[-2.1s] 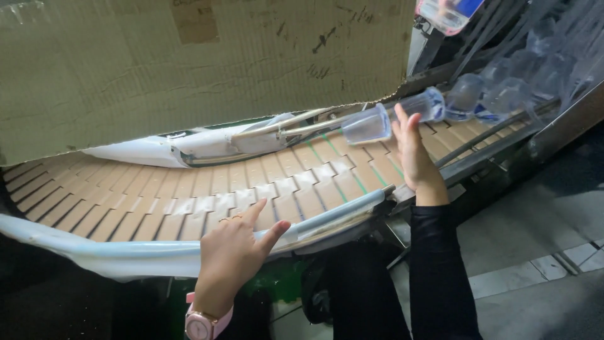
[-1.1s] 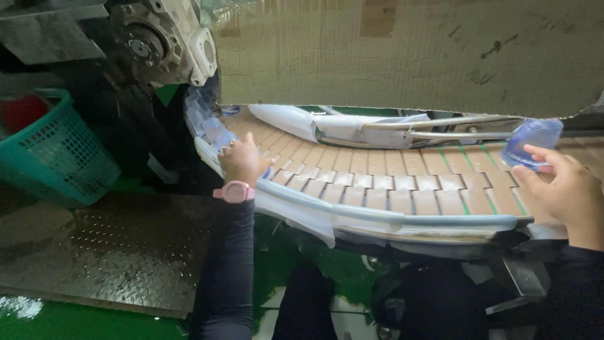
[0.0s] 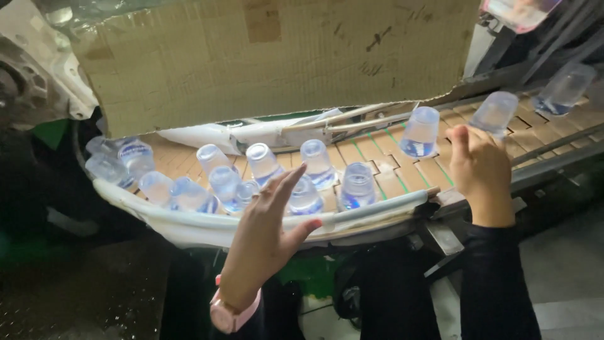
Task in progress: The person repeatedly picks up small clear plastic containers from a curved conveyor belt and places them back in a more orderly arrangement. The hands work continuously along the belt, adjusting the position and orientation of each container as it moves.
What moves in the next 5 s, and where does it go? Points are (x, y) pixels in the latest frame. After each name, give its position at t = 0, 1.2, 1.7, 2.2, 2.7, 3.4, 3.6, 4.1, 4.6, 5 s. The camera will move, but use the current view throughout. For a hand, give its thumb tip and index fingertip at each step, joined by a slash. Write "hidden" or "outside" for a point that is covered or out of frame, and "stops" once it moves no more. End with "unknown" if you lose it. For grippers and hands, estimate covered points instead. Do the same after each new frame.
clear plastic cup with blue lid: hidden (334, 185) (334, 185) (334, 185) (173, 167) (410, 140) (410, 140) (410, 140) hidden hidden
clear plastic cup with blue lid: hidden hidden hidden hidden hidden hidden hidden hidden (246, 196) (314, 194)
left hand: (322, 222)/(304, 168) (337, 226)/(333, 205) (340, 220)/(321, 191) (338, 221)/(319, 189) (206, 167)/(203, 163) (391, 183)/(387, 132) (386, 194)/(382, 159) (357, 201)/(354, 165) (334, 209)/(323, 166) (321, 195)/(322, 175)
right hand: (461, 128)/(447, 136) (509, 133)/(515, 114) (498, 125)/(457, 109) (470, 130)/(448, 109) (477, 134)/(432, 125) (458, 162)/(430, 180) (440, 134)/(425, 153) (521, 116)/(542, 106) (541, 127)/(551, 114) (531, 123)/(515, 106)

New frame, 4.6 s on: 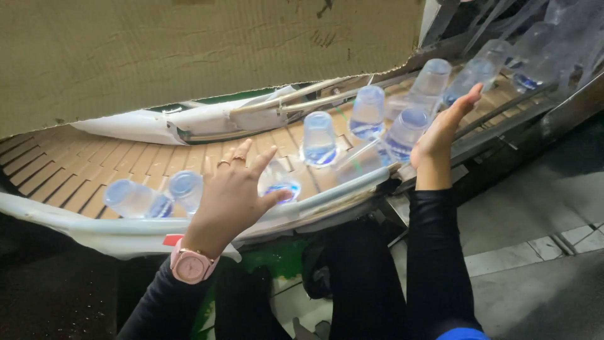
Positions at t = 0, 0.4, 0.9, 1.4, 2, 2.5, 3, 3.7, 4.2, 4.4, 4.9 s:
clear plastic cup with blue lid: (187, 192) (266, 180) (292, 136) (357, 118) (399, 99) (399, 99) hidden hidden hidden hidden hidden
clear plastic cup with blue lid: hidden (210, 172) (260, 170) (219, 144) (363, 96) hidden hidden hidden hidden hidden hidden
left hand: (287, 195)/(272, 150) (274, 181)/(273, 160) (258, 183)/(256, 143) (223, 163)/(202, 100) (268, 200)/(260, 193) (259, 212)/(250, 200) (206, 192)/(200, 163) (162, 200)/(112, 161) (167, 198)/(89, 163) (169, 191)/(95, 156) (181, 191)/(122, 150)
right hand: (476, 97)/(483, 84) (468, 95)/(454, 77) (339, 129)/(345, 118) (359, 129)/(364, 100) (346, 142)/(360, 114) (403, 108)/(372, 110) (465, 90)/(423, 120) (503, 91)/(506, 75) (468, 98)/(467, 71) (464, 93)/(454, 72) (452, 92)/(411, 77)

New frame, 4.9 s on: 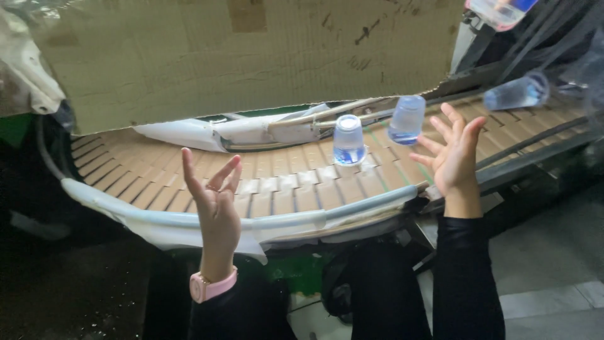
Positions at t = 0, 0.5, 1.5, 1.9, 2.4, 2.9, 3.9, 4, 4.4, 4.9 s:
clear plastic cup with blue lid: hidden hidden hidden hidden hidden hidden hidden hidden (64, 174) (225, 186)
left hand: (226, 192)/(185, 152) (201, 180)/(200, 146) (270, 185)/(274, 133) (281, 199)/(266, 150) (264, 211)/(253, 172) (266, 207)/(258, 175) (264, 199)/(260, 186) (264, 201)/(259, 187) (271, 219)/(267, 194) (236, 171)/(229, 157)
right hand: (489, 119)/(448, 103) (431, 128)/(421, 116) (437, 131)/(428, 126) (426, 125)/(409, 102) (433, 146)/(435, 153) (524, 96)/(539, 100) (483, 122)/(475, 110) (482, 124)/(475, 111) (467, 129)/(418, 115) (458, 133)/(418, 125)

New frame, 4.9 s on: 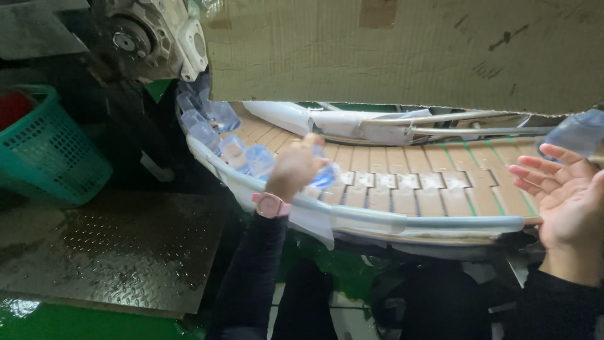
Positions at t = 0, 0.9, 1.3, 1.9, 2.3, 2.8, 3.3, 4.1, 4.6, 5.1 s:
clear plastic cup with blue lid: (317, 170) (592, 116) (592, 116) hidden hidden hidden hidden hidden hidden hidden
clear plastic cup with blue lid: hidden hidden hidden (364, 179) (364, 179) (449, 164) (350, 156) (350, 156) (350, 156) hidden
left hand: (326, 159)/(321, 145) (404, 191)/(403, 142) (365, 204)/(361, 165) (370, 201)/(369, 197) (378, 198)/(365, 171) (379, 201)/(362, 179) (378, 196)/(360, 177) (338, 171)/(336, 163) (338, 175)/(335, 164) (336, 176)/(333, 167)
right hand: outside/(544, 151) outside/(543, 176) outside/(549, 172) outside outside (510, 166)/(557, 129) (405, 169)/(398, 145) (409, 196)/(381, 163) (533, 129)/(498, 109) outside

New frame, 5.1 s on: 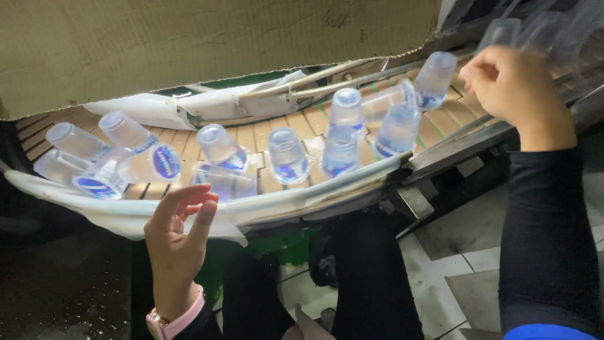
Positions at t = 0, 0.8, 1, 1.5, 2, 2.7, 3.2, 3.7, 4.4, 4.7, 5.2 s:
clear plastic cup with blue lid: hidden hidden hidden hidden outside outside (453, 73) outside (586, 86) (465, 63) (405, 92)
clear plastic cup with blue lid: hidden hidden hidden hidden hidden hidden hidden hidden (258, 162) (258, 162) (403, 129)
left hand: (213, 202)/(207, 190) (253, 193)/(245, 176) (250, 195)/(242, 177) (253, 198)/(243, 186) (254, 211)/(246, 187) (180, 173)/(129, 134) (291, 217)/(279, 152) (247, 237)/(237, 185) (236, 237)/(226, 191) (229, 239)/(218, 194) (254, 201)/(245, 171)
right hand: (469, 69)/(466, 82) (515, 88)/(506, 69) (531, 94)/(527, 61) (373, 109)/(347, 105) (390, 122)/(376, 102) (428, 104)/(430, 86) (442, 75)/(467, 58) outside (596, 84)/outside (461, 70)/(475, 42) (416, 88)/(418, 97)

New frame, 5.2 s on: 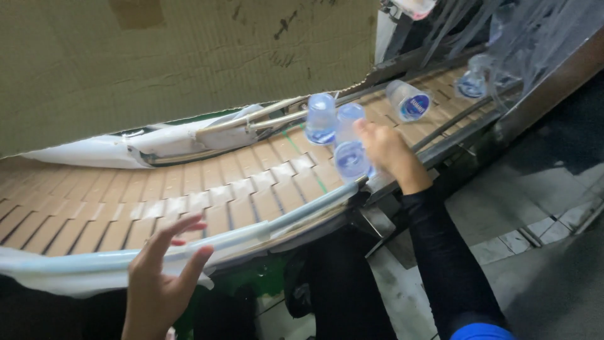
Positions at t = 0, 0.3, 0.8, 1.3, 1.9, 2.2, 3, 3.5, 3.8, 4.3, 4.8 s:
clear plastic cup with blue lid: (350, 125) (275, 133) (275, 133) hidden hidden hidden hidden hidden hidden hidden hidden
clear plastic cup with blue lid: (352, 161) (282, 179) (333, 148) (346, 124) (422, 68) hidden hidden hidden hidden hidden hidden
clear plastic cup with blue lid: hidden hidden hidden hidden hidden hidden (167, 192) (167, 192) (312, 124) (320, 139) (327, 115)
clear plastic cup with blue lid: hidden hidden hidden hidden hidden hidden (257, 196) (342, 169) (323, 168) (346, 119) hidden
clear plastic cup with blue lid: hidden hidden hidden hidden hidden hidden hidden hidden (280, 197) (288, 137) (320, 164)
clear plastic cup with blue lid: hidden hidden hidden hidden hidden hidden hidden (210, 193) (210, 193) (236, 206) (256, 160)
left hand: (209, 250)/(198, 219) (231, 226)/(221, 189) (235, 230)/(223, 200) (197, 231)/(192, 223) (280, 177)/(257, 122) (231, 207)/(200, 165) (260, 209)/(246, 174) (327, 187)/(323, 153) (299, 183)/(296, 136) (262, 191)/(261, 147) (245, 182)/(216, 143)
right hand: (359, 121)/(364, 127) (294, 180)/(319, 148) (341, 151)/(365, 147) (353, 148)/(362, 149) (363, 125)/(365, 112) (388, 108)/(363, 149) (387, 106)/(397, 92) (365, 109)/(369, 94) (323, 138)/(325, 128) (327, 139)/(342, 132) (326, 163)/(325, 152)

